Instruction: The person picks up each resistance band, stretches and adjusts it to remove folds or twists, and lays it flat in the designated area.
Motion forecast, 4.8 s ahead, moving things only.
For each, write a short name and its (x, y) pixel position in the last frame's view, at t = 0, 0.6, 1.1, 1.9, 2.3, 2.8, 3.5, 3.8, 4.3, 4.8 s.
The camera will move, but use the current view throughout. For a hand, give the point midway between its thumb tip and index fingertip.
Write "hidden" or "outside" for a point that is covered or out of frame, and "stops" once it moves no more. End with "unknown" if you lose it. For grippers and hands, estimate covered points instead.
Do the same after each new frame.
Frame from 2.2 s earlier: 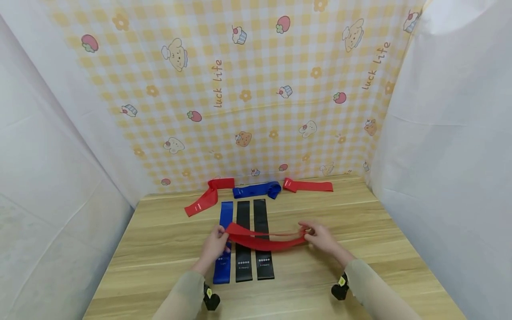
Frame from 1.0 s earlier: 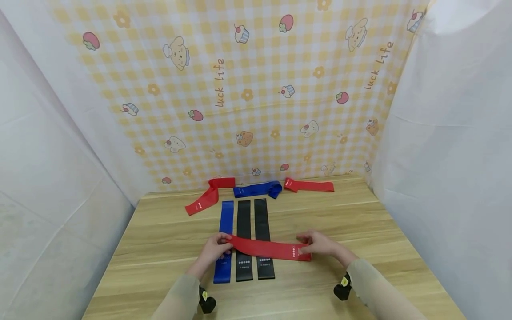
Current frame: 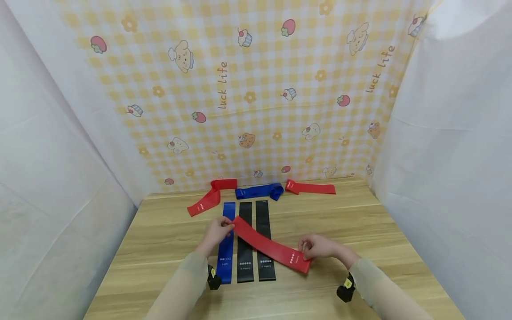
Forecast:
red resistance band: (270, 248) (271, 244) (274, 238) (275, 238) (276, 238) (279, 237) stops
left hand: (230, 227) (233, 218) (239, 208) (249, 202) (253, 200) (259, 201) (265, 200) (267, 201) (270, 203) (273, 206)
right hand: (301, 258) (301, 263) (300, 265) (293, 272) (292, 273) (291, 272) (287, 271) stops

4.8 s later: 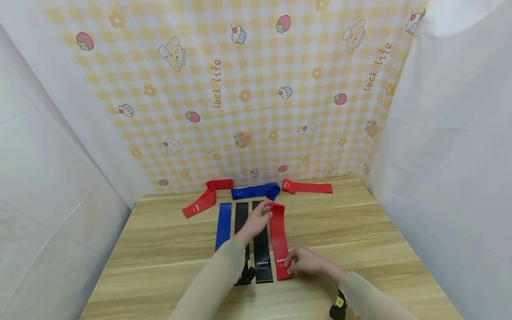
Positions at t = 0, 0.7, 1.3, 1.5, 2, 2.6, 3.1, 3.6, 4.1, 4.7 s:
left hand: (270, 207) (271, 218) (273, 220) (274, 217) (273, 222) (276, 230) (276, 233) (269, 227) (259, 221) (254, 214)
right hand: (284, 273) (284, 275) (284, 275) (284, 275) (284, 276) (284, 277) (284, 274) (273, 225) (266, 202) (262, 198)

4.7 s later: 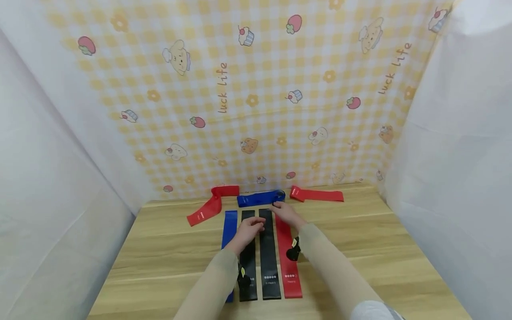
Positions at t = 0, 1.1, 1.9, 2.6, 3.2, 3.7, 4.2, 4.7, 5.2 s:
blue resistance band: (262, 197) (250, 201) (247, 193) (253, 188) (259, 210) (267, 235) (269, 246) (269, 248) (268, 254)
left hand: (261, 223) (253, 207) (242, 197) (241, 201) (236, 228) (231, 258) (225, 270) (228, 270) (237, 280)
right hand: (269, 206) (251, 198) (250, 193) (259, 175) (278, 188) (294, 211) (299, 224) (301, 227) (303, 228)

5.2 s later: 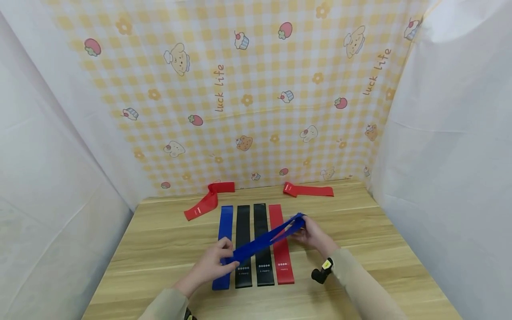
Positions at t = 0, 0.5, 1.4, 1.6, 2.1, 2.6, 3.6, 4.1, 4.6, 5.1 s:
blue resistance band: (262, 241) (263, 236) (250, 235) (248, 238) (247, 246) stops
left hand: (234, 267) (223, 256) (203, 226) (202, 227) (205, 234) (200, 242) stops
right hand: (295, 220) (296, 222) (283, 235) (282, 240) (274, 248) (277, 254) (284, 262) (284, 262) (284, 258) (282, 254)

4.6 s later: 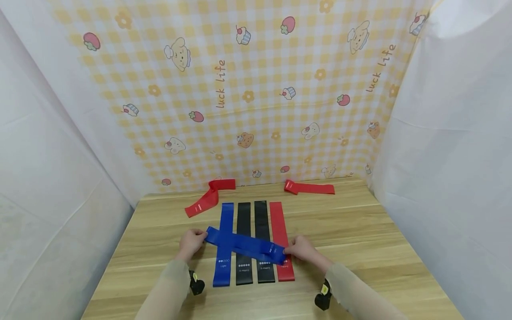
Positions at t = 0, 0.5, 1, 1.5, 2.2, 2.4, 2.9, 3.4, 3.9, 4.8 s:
blue resistance band: (246, 244) (246, 245) (246, 244) (248, 237) (254, 235) (256, 235) (259, 236) (265, 234) (273, 232) (284, 229)
left hand: (201, 237) (199, 238) (198, 238) (202, 228) (208, 220) (211, 219) (213, 216) (226, 206) (239, 195) (262, 188)
right hand: (285, 256) (283, 252) (284, 246) (287, 245) (291, 248) (293, 249) (295, 254) (297, 261) (301, 267) (300, 273)

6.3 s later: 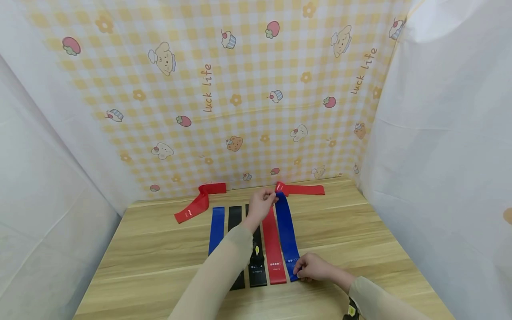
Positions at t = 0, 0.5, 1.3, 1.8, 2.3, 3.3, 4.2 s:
left hand: (273, 195) (277, 200) (280, 201) (282, 200) (281, 209) (286, 200) (279, 220)

